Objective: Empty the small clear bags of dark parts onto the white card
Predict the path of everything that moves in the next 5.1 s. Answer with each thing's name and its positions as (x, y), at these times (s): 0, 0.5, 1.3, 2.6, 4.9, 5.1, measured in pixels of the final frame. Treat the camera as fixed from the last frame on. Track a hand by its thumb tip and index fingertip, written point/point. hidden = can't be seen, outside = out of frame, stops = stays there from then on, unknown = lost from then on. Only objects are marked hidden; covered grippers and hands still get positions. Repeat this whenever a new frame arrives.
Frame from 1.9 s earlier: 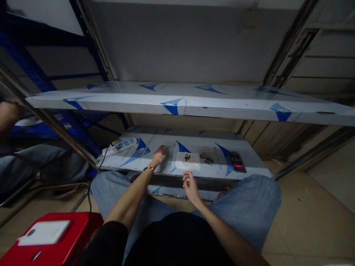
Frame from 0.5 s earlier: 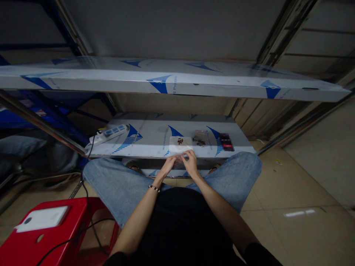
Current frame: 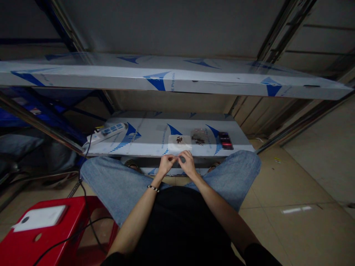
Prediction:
small clear zip bag: (177, 161) (176, 162) (177, 173) (173, 163) (177, 163) (177, 163)
small dark part: hidden hidden hidden (181, 150) (178, 159) (178, 159)
left hand: (178, 159)/(178, 161) (176, 162)/(178, 159) (177, 173)/(182, 170) (176, 163)/(176, 160) unknown
right hand: (180, 159)/(177, 158) (177, 163)/(173, 162) (177, 175)/(175, 176) (182, 151)/(182, 152) (178, 158)/(177, 158) (177, 159)/(177, 160)

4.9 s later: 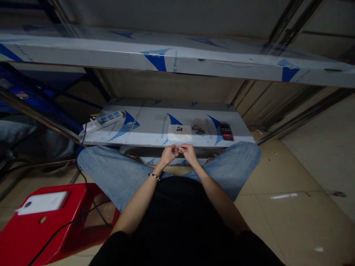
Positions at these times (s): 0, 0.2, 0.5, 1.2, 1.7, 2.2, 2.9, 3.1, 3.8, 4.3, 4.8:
small dark part: hidden hidden hidden (179, 130) (183, 142) (185, 137) (181, 146) hidden hidden hidden hidden
right hand: (178, 147)/(177, 148) (177, 149)/(177, 149) (181, 143)/(179, 144) (183, 131)/(182, 131) (184, 143)/(184, 143) (185, 138)/(186, 140) (182, 147)/(180, 148) (182, 148)/(179, 149) (183, 144)/(181, 145) (189, 138)/(187, 135) (186, 134)/(184, 134)

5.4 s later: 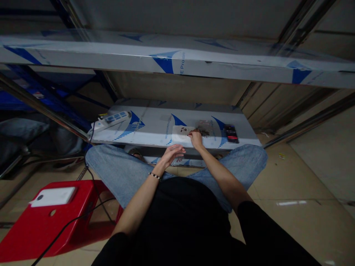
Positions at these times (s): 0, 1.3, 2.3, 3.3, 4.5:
right hand: (189, 136)/(188, 135) (184, 145)/(181, 147) (187, 143)/(183, 143) (187, 127)/(187, 127) (188, 143)/(189, 144)

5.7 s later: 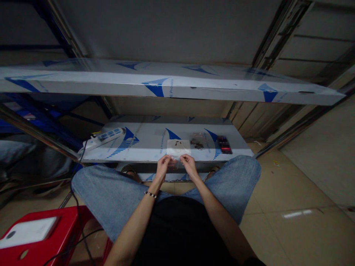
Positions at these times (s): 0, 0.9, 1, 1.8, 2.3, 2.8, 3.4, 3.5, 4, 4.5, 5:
small clear zip bag: (175, 164) (176, 165) (176, 165) (176, 169) (175, 168) (176, 163) (176, 156) (176, 153) (177, 148) stops
left hand: (172, 157)/(172, 159) (176, 159)/(176, 162) (176, 159)/(176, 162) (176, 160)/(177, 163) (175, 160)/(176, 165) (175, 157)/(176, 161) (176, 152)/(176, 155) (176, 150)/(176, 153) (176, 143)/(177, 148) (179, 146)/(179, 150) (176, 146)/(176, 151)
right hand: (180, 158)/(179, 160) (177, 158)/(178, 162) (177, 159)/(178, 162) (177, 160)/(178, 166) (176, 161)/(177, 167) (176, 157)/(177, 162) (177, 151)/(178, 156) (177, 149)/(177, 153) (177, 143)/(177, 146) stops

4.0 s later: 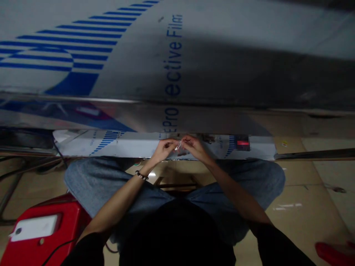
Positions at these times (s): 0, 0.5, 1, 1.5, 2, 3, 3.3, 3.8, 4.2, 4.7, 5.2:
small clear zip bag: (181, 149) (184, 151) (183, 150) (197, 139) (209, 130) stops
small clear zip bag: hidden hidden hidden hidden (157, 125) (167, 147) (172, 157) (166, 159) (171, 156) (173, 162) (178, 177)
left hand: (179, 143)/(181, 146) (183, 146)/(183, 149) (179, 146)/(179, 152) (162, 136)/(164, 142) (159, 124)/(159, 116) (166, 148)/(166, 148) (171, 155)/(172, 155) (167, 158)/(168, 159) (169, 155)/(171, 155) (173, 162)/(176, 154) (179, 174)/(183, 170)

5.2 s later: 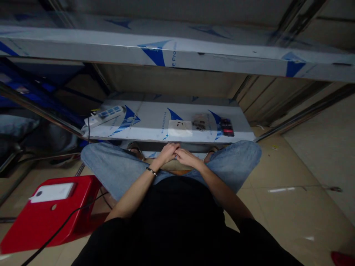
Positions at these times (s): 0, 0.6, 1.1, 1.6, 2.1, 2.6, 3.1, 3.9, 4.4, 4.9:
small clear zip bag: (176, 155) (174, 155) (174, 155) (173, 146) (174, 148) (178, 145) (178, 146) (175, 146) stops
small dark part: hidden hidden (182, 124) (182, 125) (182, 125) (182, 143) (178, 140) hidden hidden hidden
left hand: (177, 154)/(180, 151) (175, 154)/(177, 153) (173, 153)/(176, 152) (176, 143)/(177, 144) (178, 146)/(178, 146) (178, 144)/(179, 142) (179, 146)/(179, 144) stops

